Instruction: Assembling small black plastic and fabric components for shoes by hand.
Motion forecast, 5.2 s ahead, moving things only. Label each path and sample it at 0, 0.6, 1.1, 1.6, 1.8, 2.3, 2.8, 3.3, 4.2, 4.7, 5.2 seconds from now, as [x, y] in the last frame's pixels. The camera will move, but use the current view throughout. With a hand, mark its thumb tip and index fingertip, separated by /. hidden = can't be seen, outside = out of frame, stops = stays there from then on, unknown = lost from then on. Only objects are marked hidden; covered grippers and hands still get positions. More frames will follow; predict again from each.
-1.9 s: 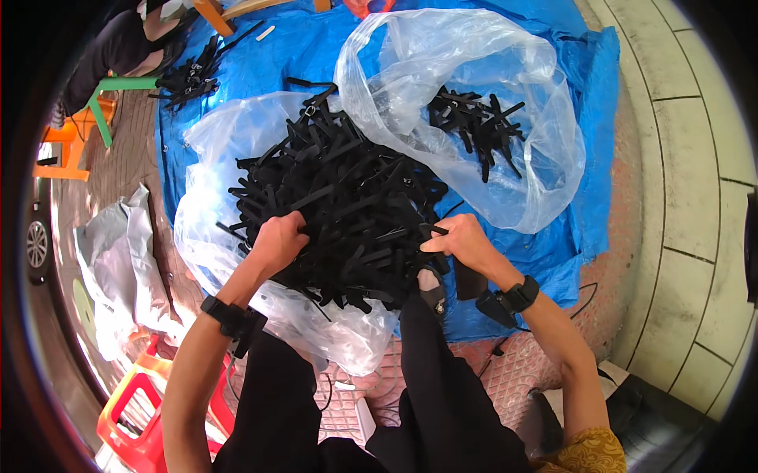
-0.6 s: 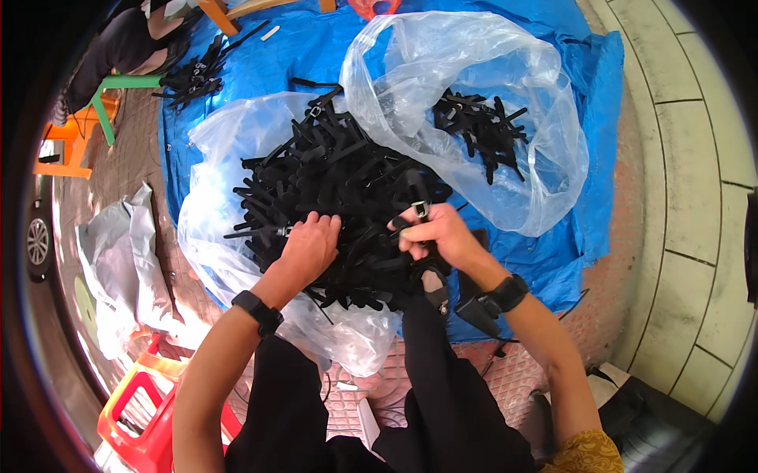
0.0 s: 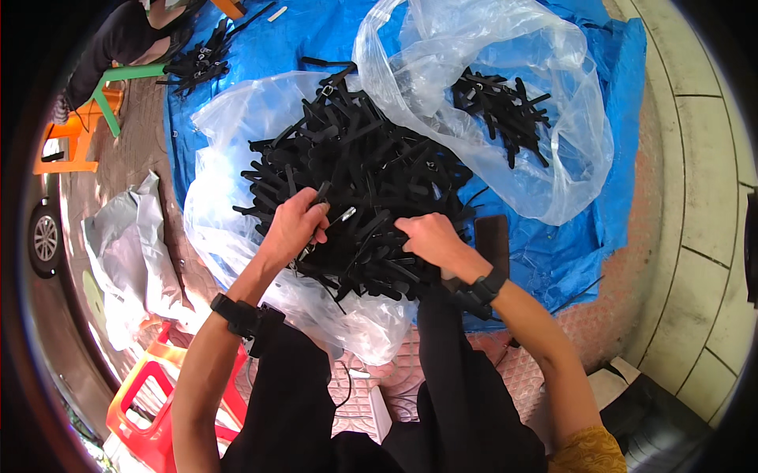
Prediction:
bunch of black buckled straps: [315, 219] [334, 233] [332, 235] [327, 238] [335, 239] [342, 241] [339, 241] [331, 244] [317, 206] [327, 204] [333, 235]
small bunch of black straps: hidden hidden hidden hidden hidden [442, 200] [520, 154] [584, 121] hidden hidden hidden
black strap: hidden hidden hidden hidden hidden hidden hidden hidden [481, 165] [536, 103] hidden
left hand: [327, 208]/[323, 214] [347, 225]/[344, 234] [345, 210]/[348, 216] [333, 210]/[339, 207] [336, 210]/[342, 206] [344, 208]/[351, 207] [342, 212]/[348, 211] [333, 211]/[340, 212] [324, 186]/[332, 186] [340, 202]/[337, 193] [331, 242]/[340, 213]
right hand: [409, 239]/[406, 230] [414, 218]/[418, 208] [457, 230]/[466, 223] [432, 196]/[413, 170] [404, 205]/[393, 194] [446, 222]/[441, 211] [499, 161]/[499, 155] [565, 116]/[560, 109] [471, 184]/[470, 175] [517, 128]/[524, 116] [395, 246]/[385, 212]

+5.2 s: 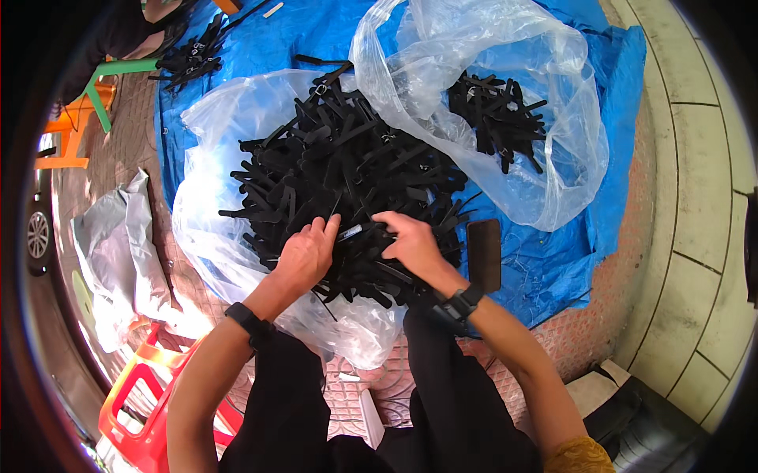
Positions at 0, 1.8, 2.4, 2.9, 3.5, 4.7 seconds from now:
bunch of black buckled straps: [327, 236] [325, 231] [336, 252] [323, 244] [362, 290] hidden
black strap with metal buckle: hidden hidden [397, 259] [470, 183] hidden hidden
left hand: [325, 244]/[334, 214] [336, 225]/[347, 208] [357, 241]/[368, 235] [331, 204]/[353, 208] [379, 268]/[393, 268] [395, 245]/[387, 218]
right hand: [389, 250]/[380, 215] [503, 195]/[496, 187] [414, 242]/[419, 242] [498, 184]/[497, 179] [391, 258]/[377, 234] [381, 253]/[381, 205]

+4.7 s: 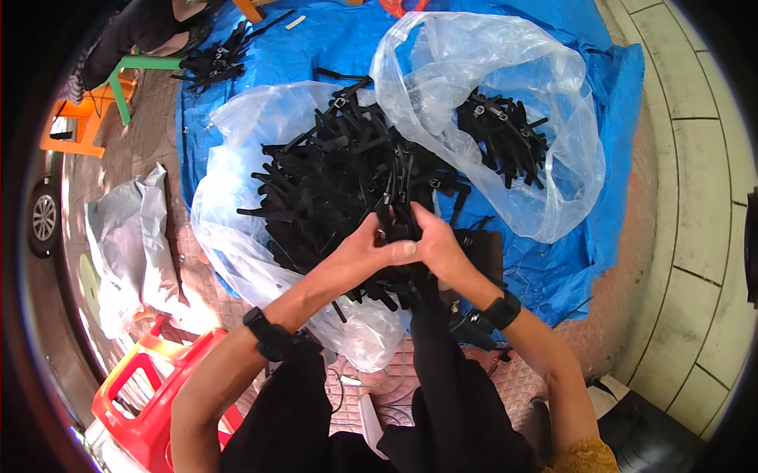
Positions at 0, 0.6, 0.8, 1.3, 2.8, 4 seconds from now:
bundle of wide black buckled straps: [398, 213] [385, 238] [378, 238] [380, 238] [417, 210] hidden
left hand: [404, 247]/[396, 224] [380, 218]/[393, 221] [384, 220]/[390, 224] [378, 212]/[382, 217] [408, 218]/[416, 221] [346, 265]/[344, 254]
right hand: [391, 254]/[392, 211] [398, 229]/[395, 228] [394, 232]/[392, 234] [427, 243]/[418, 211] [447, 201]/[438, 199] [514, 174]/[524, 147]

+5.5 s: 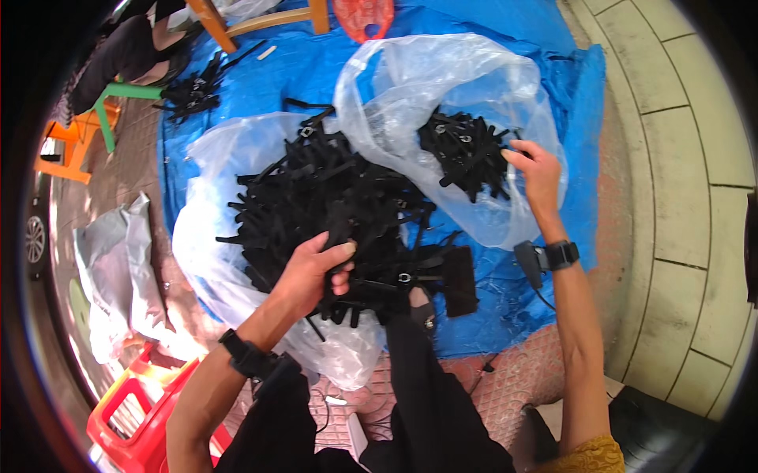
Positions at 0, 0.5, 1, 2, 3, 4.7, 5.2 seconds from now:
handful of black straps: [336, 242] [363, 240] [356, 246] hidden hidden hidden hidden
left hand: [350, 244]/[348, 245] [378, 260]/[376, 260] [371, 261]/[368, 264] [322, 266]/[316, 254] [315, 293]/[311, 290] [360, 264]/[371, 261] [322, 262]/[317, 260]
right hand: [502, 156]/[504, 149] [389, 233]/[382, 235] [422, 219]/[421, 181] [368, 253]/[365, 219] [460, 189]/[467, 155] [399, 261]/[390, 254] [424, 256]/[415, 218]

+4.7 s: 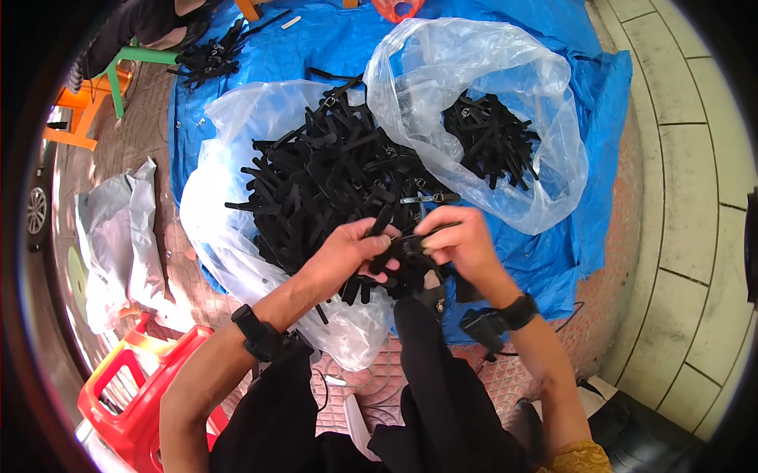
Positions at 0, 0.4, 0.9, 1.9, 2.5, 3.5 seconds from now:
black strap with metal buckle: hidden hidden [397, 241] [574, 109] hidden hidden
thin black strap: hidden hidden [350, 253] [330, 219] hidden hidden
left hand: [388, 239]/[398, 237] [344, 235]/[337, 232] [331, 259]/[335, 250] [330, 236]/[337, 237] [340, 270]/[341, 259] [311, 214]/[303, 204]
right hand: [430, 241]/[420, 232] [451, 238]/[447, 199] [415, 241]/[415, 234] [563, 139]/[564, 139] [394, 247]/[398, 239] [372, 228]/[381, 180]

